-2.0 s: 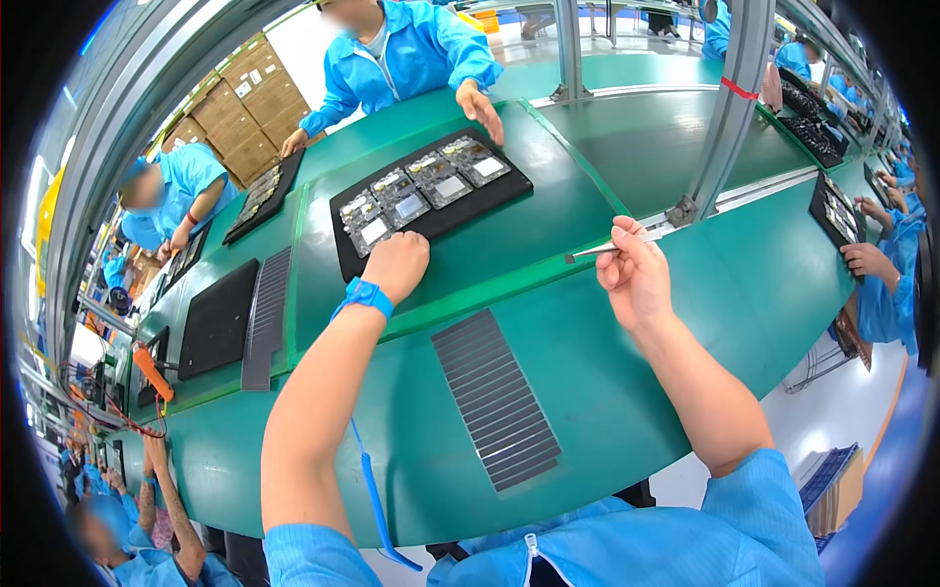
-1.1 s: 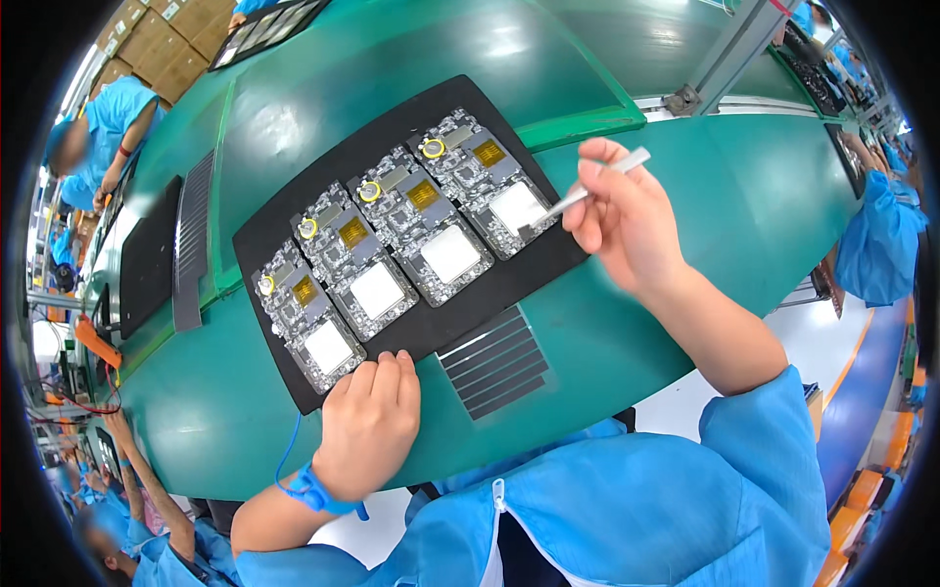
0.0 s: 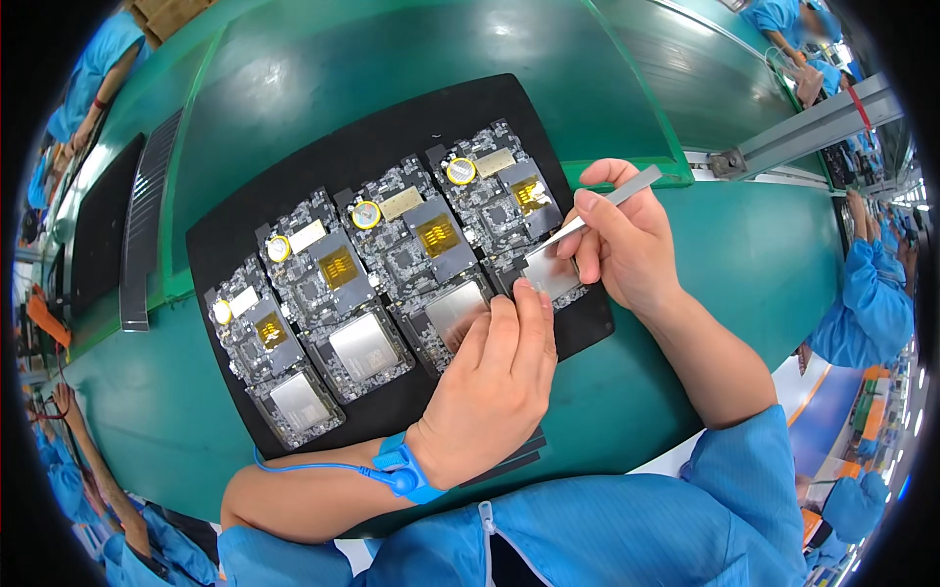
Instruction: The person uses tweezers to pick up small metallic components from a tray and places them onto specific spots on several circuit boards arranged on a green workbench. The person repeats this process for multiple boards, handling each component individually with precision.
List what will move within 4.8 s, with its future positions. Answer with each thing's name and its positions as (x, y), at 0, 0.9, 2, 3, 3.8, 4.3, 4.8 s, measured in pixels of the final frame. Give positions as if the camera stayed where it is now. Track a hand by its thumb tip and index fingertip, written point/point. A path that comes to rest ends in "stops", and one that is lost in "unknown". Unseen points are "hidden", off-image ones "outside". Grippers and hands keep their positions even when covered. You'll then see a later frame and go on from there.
metal tweezers: (595, 210) (603, 214) (611, 275) (610, 437) (535, 250) (520, 248) (518, 249)
small black adhesive pad: hidden hidden hidden (533, 451) (443, 301) (440, 304) (437, 306)
left hand: (530, 362)/(537, 300) (535, 357)/(543, 304) (531, 356)/(539, 296) (486, 499)/(503, 471) (470, 405)/(469, 351) (472, 392)/(462, 344) unknown
right hand: (586, 191)/(583, 177) (578, 205)/(585, 185) (585, 260)/(586, 261) (598, 433)/(611, 418) (533, 234)/(537, 216) (506, 232)/(514, 210) (501, 233)/(512, 215)

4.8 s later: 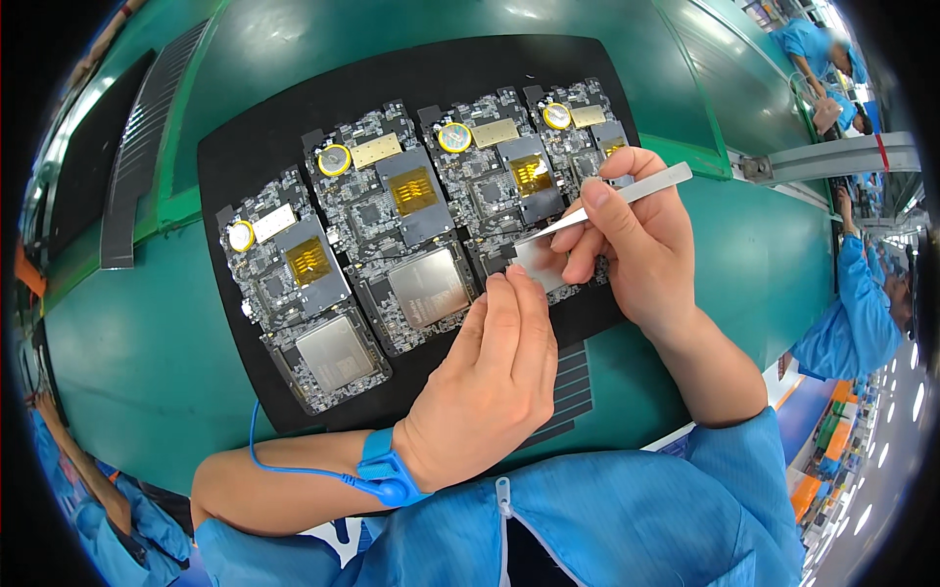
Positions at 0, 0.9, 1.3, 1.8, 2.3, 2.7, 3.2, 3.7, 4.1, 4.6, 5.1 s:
metal tweezers: (605, 203) (618, 242) (605, 263) (665, 339) (642, 418) (644, 412) (643, 411) (560, 234) (502, 231) (501, 225) (500, 239)
small black adhesive pad: hidden hidden hidden hidden (564, 422) (564, 422) (567, 422) (439, 284) (394, 278) (393, 275) hidden
right hand: (597, 183)/(599, 169) (594, 233)/(614, 207) (566, 255)/(575, 256) (667, 326)/(676, 306) (631, 416)/(648, 399) (639, 408)/(651, 391) (642, 407)/(653, 392) (560, 217)/(563, 200) (491, 212)/(505, 192) (489, 209)/(503, 189) (481, 230)/(504, 205)

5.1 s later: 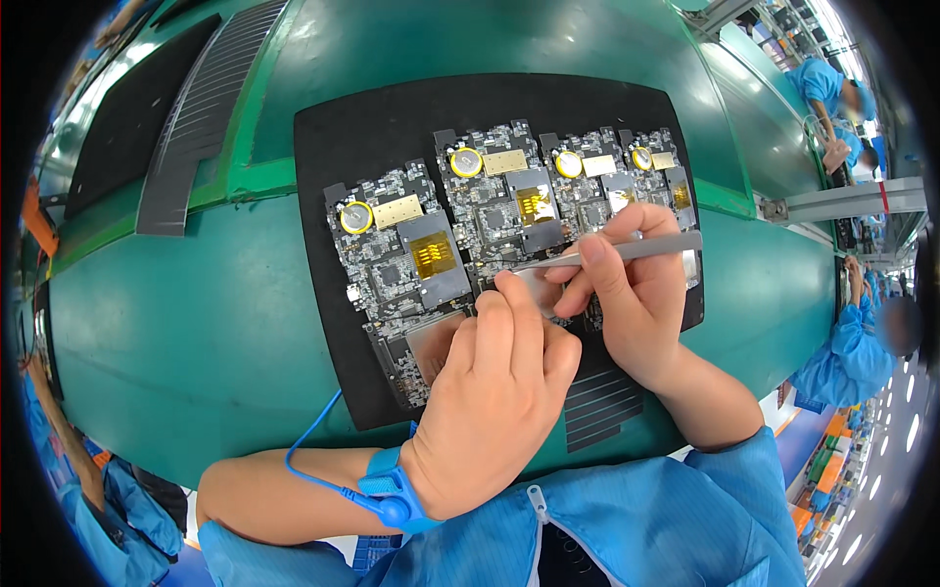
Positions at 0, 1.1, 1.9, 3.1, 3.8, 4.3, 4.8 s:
metal tweezers: (605, 254) (621, 269) (676, 430) (526, 297) (530, 300) (540, 328) (527, 352)
small black adhesive pad: hidden hidden (618, 429) (414, 341) stops
left hand: (533, 373)/(529, 317) (539, 390)/(527, 336) (550, 479)/(573, 454) (480, 412)/(439, 372) (475, 412)/(444, 376) (461, 416)/(444, 378) (465, 414)/(440, 374)
right hand: (594, 244)/(607, 226) (625, 263)/(636, 245) (668, 427)/(681, 415) (511, 290)/(526, 271) (512, 292)/(529, 272) (511, 328)/(529, 309) (482, 350)/(499, 331)

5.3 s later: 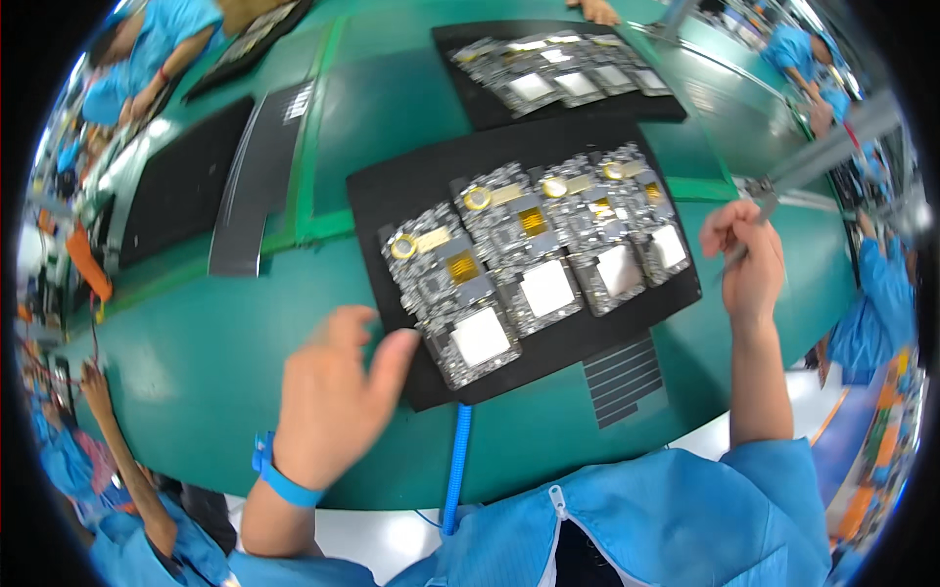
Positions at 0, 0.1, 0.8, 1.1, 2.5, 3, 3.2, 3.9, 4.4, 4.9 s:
metal tweezers: (749, 232) (760, 248) (789, 301) hidden (673, 396) (678, 397) (672, 403) (657, 242) stops
black tray of four circuit boards: (532, 261) (516, 257) (689, 288) (752, 284) (785, 289) stops
small black adhesive pad: hidden hidden hidden hidden (614, 424) (614, 424) (615, 425) (606, 277) stops
left hand: (406, 348)/(377, 326) (373, 334)/(367, 339) (669, 321)/(651, 317) (587, 165)/(580, 163) (580, 466)/(595, 445) (583, 465)/(593, 441) (585, 465)/(593, 440) (613, 355)/(616, 310) (623, 354)/(616, 314) (614, 353)/(613, 317)
right hand: (743, 219)/(719, 214) (722, 215)/(703, 213) (776, 307)/(772, 306) (827, 295)/(828, 297) (661, 396)/(670, 392) (666, 402)/(673, 397) (658, 409)/(666, 401) (658, 217)/(648, 216) (656, 226)/(650, 222) (652, 227)/(649, 220)

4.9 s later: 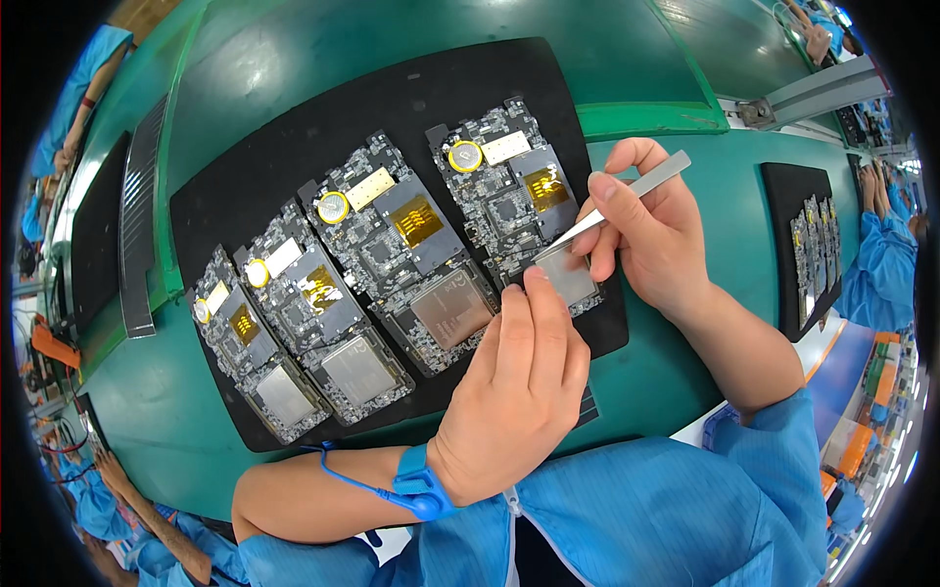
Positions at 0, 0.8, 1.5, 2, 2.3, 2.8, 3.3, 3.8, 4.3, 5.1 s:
metal tweezers: (617, 203) (630, 255) (669, 257) (634, 439) (628, 435) (654, 410) (522, 240) (520, 241) (521, 240) (543, 311)
small black adhesive pad: hidden hidden hidden (544, 441) (544, 441) (568, 436) (428, 296) (427, 296) (426, 298) (419, 296)
left hand: (554, 353)/(548, 311) (564, 360)/(550, 308) (549, 362)/(547, 300) (504, 500)/(514, 468) (501, 502)/(508, 473) (506, 507)/(515, 471) (487, 387)/(448, 341) (488, 384)/(450, 338) (487, 384)/(450, 337) (486, 370)/(464, 332)
right hand: (603, 179)/(603, 165) (604, 249)/(629, 219) (681, 230)/(686, 208) (615, 440)/(637, 420) (622, 431)/(639, 409) (669, 391)/(676, 373) (501, 220)/(517, 196) (500, 221)/(514, 201) (498, 219)/(514, 205) (508, 300)/(519, 286)

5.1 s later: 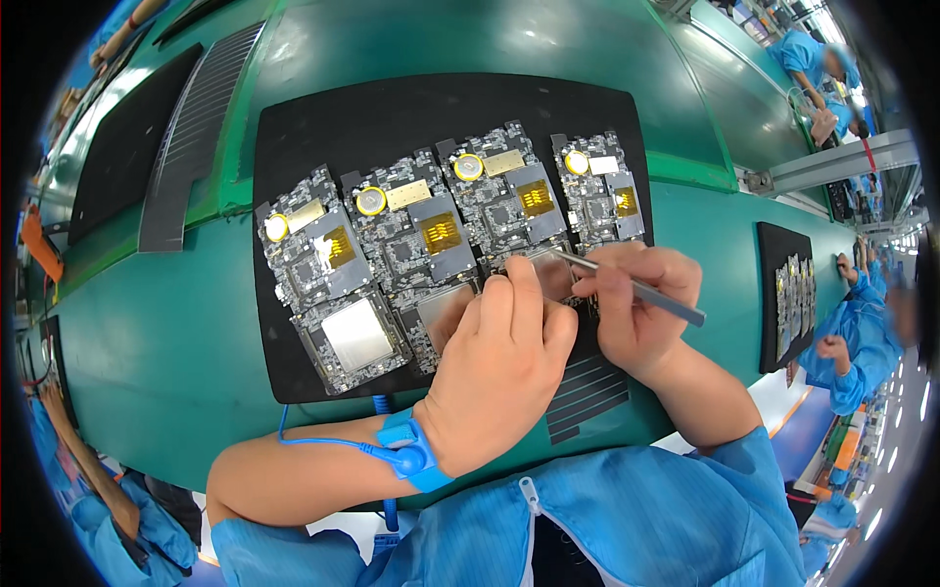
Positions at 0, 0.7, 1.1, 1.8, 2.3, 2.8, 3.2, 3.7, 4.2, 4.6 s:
metal tweezers: (624, 283) (591, 288) (648, 397) (631, 419) (612, 306) (500, 273) (503, 273) (511, 265) (532, 265) (507, 309)
small black adhesive pad: hidden hidden hidden (558, 425) (519, 340) (412, 311) (413, 310) (424, 305) (420, 310) (417, 314)
left hand: (538, 348)/(535, 306) (526, 349)/(512, 305) (521, 489)/(531, 448) (523, 489)/(532, 452) (518, 449)/(511, 405) (460, 382)/(433, 345) (463, 382)/(436, 345) (463, 381)/(442, 340) (477, 373)/(463, 318) (468, 403)/(448, 355)
right hand: (598, 273)/(609, 263) (568, 277)/(580, 264) (650, 386)/(662, 370) (627, 412)/(642, 396) (625, 276)/(624, 257) (485, 257)/(499, 238) (487, 259)/(502, 240) (495, 249)/(506, 233) (514, 255)/(525, 239) (477, 308)/(488, 293)

